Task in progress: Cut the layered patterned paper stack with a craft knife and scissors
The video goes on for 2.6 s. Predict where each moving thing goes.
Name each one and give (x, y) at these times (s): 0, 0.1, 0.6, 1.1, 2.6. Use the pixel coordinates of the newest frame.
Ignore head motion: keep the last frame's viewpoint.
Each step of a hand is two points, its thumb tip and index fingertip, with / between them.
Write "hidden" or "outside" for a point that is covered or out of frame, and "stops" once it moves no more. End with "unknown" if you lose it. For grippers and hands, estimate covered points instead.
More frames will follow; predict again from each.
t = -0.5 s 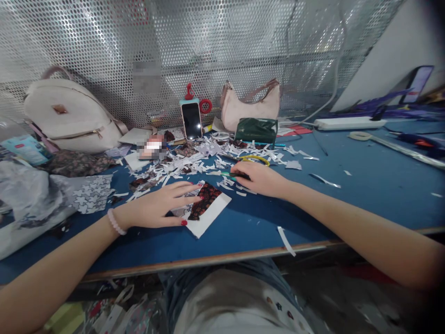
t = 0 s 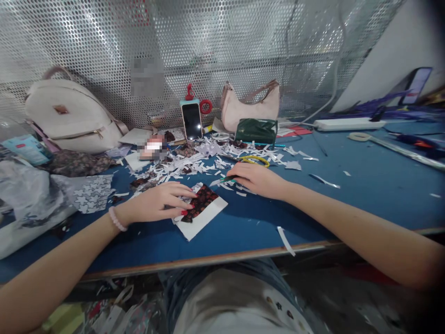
layered patterned paper stack: (197, 210) (197, 210) (189, 215) stops
green craft knife: (226, 180) (225, 180) (221, 189) (222, 195) (223, 195)
left hand: (186, 212)/(194, 211) (191, 215)/(201, 209) (189, 215)/(205, 207) (192, 220)/(206, 208) (190, 220)/(205, 208)
right hand: (235, 178)/(225, 178) (234, 178)/(224, 179) (232, 184)/(224, 186) (232, 189)/(223, 191) (234, 189)/(225, 193)

